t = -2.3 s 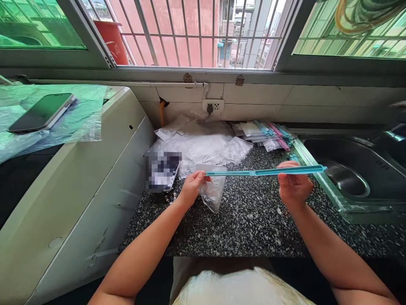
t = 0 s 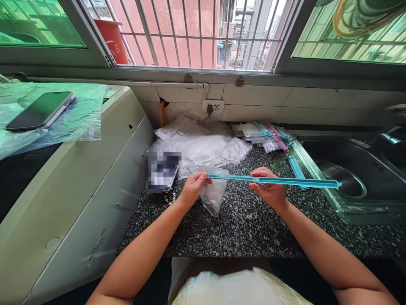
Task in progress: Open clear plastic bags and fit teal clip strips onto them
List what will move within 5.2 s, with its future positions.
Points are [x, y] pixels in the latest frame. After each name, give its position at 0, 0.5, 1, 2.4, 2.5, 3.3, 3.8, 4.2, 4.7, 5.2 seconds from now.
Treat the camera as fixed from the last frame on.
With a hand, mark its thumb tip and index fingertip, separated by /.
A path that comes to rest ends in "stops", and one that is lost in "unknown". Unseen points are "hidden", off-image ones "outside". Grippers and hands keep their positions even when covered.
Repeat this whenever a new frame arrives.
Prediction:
teal clip strip: [263, 180] [264, 183] [272, 178] [250, 185] [250, 186] [247, 189] [239, 190] [238, 193] [232, 200] [231, 200]
left hand: [209, 173]/[211, 183] [209, 173]/[211, 183] [213, 178]/[211, 182] [212, 176]/[195, 160] [212, 175]/[196, 161] [212, 176]/[209, 179] [209, 173]/[206, 177] [210, 175]/[208, 176] [211, 178]/[208, 183] [214, 189]/[214, 193]
right hand: [249, 182]/[252, 177] [250, 183]/[251, 181] [258, 176]/[260, 173] [239, 184]/[239, 182] [239, 184]/[240, 182] [236, 187]/[236, 185] [236, 193]/[235, 187] [239, 198]/[234, 189] [235, 198]/[229, 194] [239, 194]/[235, 189]

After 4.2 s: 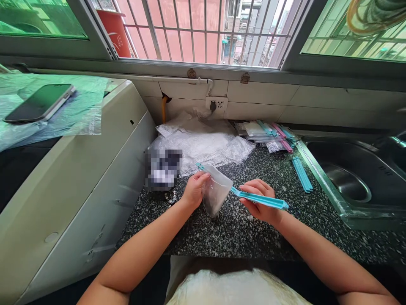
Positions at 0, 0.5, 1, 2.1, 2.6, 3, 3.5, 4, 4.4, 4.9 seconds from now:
teal clip strip: [240, 193] [233, 200] [232, 200] [243, 197] [233, 201] [227, 199] [225, 194] [224, 191] [225, 188] [227, 188]
small clear plastic bag: [215, 191] [217, 191] [221, 194] [223, 193] [224, 196] [226, 202] [228, 203] [229, 201] [226, 199] [225, 199]
left hand: [212, 174]/[210, 175] [213, 177]/[210, 182] [216, 188]/[216, 193] [213, 182]/[212, 193] [220, 191]/[219, 197] [222, 194]/[223, 197] [221, 198]/[226, 195] [224, 197]/[222, 192] [219, 191]/[219, 191] [216, 190]/[217, 188]
right hand: [241, 199]/[237, 189] [237, 199]/[231, 195] [241, 195]/[237, 190] [246, 191]/[240, 187] [243, 192]/[236, 187] [241, 192]/[234, 187] [240, 189]/[233, 182] [242, 186]/[235, 181] [240, 187]/[237, 179] [244, 189]/[243, 187]

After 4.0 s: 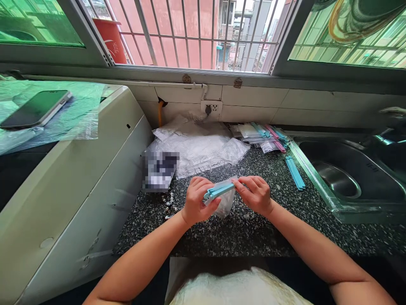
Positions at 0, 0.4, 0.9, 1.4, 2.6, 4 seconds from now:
teal clip strip: [219, 191] [220, 188] [222, 188] [222, 187] [223, 189] [232, 179]
small clear plastic bag: [225, 200] [222, 198] [221, 199] [221, 199] [222, 202] [229, 190]
left hand: [220, 197]/[218, 192] [215, 191]/[215, 191] [212, 190]/[213, 188] [213, 189]/[213, 188] [218, 189]/[218, 189] [221, 190]/[215, 197]
right hand: [237, 186]/[231, 181] [235, 187]/[232, 179] [239, 189]/[238, 187] [239, 187]/[237, 187] [234, 192]/[233, 194] [242, 183]/[240, 184]

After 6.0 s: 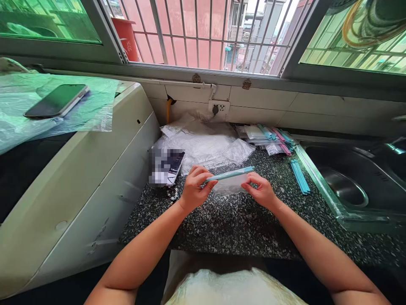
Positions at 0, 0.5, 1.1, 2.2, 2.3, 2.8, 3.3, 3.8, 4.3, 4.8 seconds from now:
teal clip strip: [230, 174] [229, 172] [226, 169] [257, 147] [263, 140] [273, 126] [273, 129] [270, 131] hidden hidden
small clear plastic bag: [230, 184] [229, 181] [228, 178] [251, 158] [256, 151] [265, 133] [266, 132] [259, 133] hidden hidden
left hand: [216, 179]/[216, 181] [215, 178]/[215, 180] [212, 176]/[212, 178] [246, 154]/[239, 159] [251, 149]/[244, 153] [265, 134]/[261, 138] [263, 134]/[257, 131] [250, 133]/[249, 133] [244, 150]/[244, 151] [248, 149]/[243, 147]
right hand: [241, 183]/[246, 189] [242, 183]/[245, 188] [242, 183]/[246, 188] [272, 157]/[270, 155] [276, 151]/[274, 149] [280, 137]/[281, 136] [276, 133]/[278, 132] [273, 135]/[276, 135] [252, 148]/[250, 150] [250, 141]/[250, 142]

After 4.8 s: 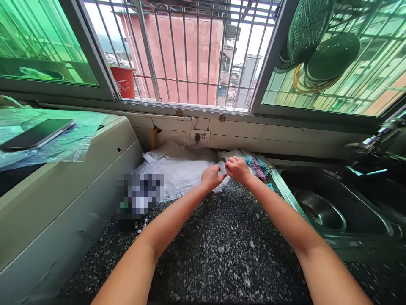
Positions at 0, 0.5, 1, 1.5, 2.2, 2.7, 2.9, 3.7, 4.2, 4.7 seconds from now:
large clear plastic bag: [221, 175] [219, 188] [205, 206] [187, 208] [192, 209] [203, 214] [206, 216] [204, 216] [204, 208] [211, 205]
left hand: [225, 174]/[221, 172] [210, 175]/[210, 179] [185, 183]/[186, 184] [178, 189]/[177, 191] [169, 190]/[167, 189] [170, 189]/[169, 190] [171, 186]/[170, 187] [172, 185]/[167, 187] [166, 182]/[159, 184] [176, 179]/[171, 181]
right hand: [226, 167]/[227, 168] [230, 162]/[229, 165] [240, 189]/[240, 185] [228, 218]/[229, 220] [248, 200]/[248, 201] [267, 194]/[266, 200] [261, 185]/[262, 191] [250, 181]/[254, 192] [253, 178]/[254, 185] [251, 176]/[252, 180]

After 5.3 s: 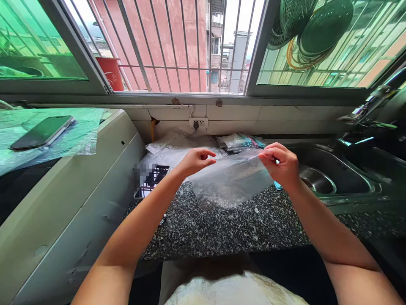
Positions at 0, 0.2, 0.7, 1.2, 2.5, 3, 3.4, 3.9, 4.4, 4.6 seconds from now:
large clear plastic bag: [231, 179] [239, 181] [239, 179] [220, 206] [183, 237] [202, 223] [224, 203] [211, 215] [204, 211] [204, 211]
left hand: [216, 162]/[218, 159] [216, 164]/[217, 166] [213, 174]/[212, 182] [209, 234]/[213, 231] [174, 278]/[178, 279] [181, 249]/[184, 249] [204, 217]/[206, 219] [182, 222]/[186, 228] [177, 229]/[176, 232] [175, 230]/[175, 230]
right hand: [259, 155]/[261, 160] [262, 152]/[264, 158] [259, 149]/[263, 154] [232, 169]/[236, 171] [163, 230]/[161, 227] [195, 201]/[194, 204] [226, 184]/[225, 180] [198, 189]/[198, 189] [195, 187]/[192, 184] [219, 188]/[218, 188]

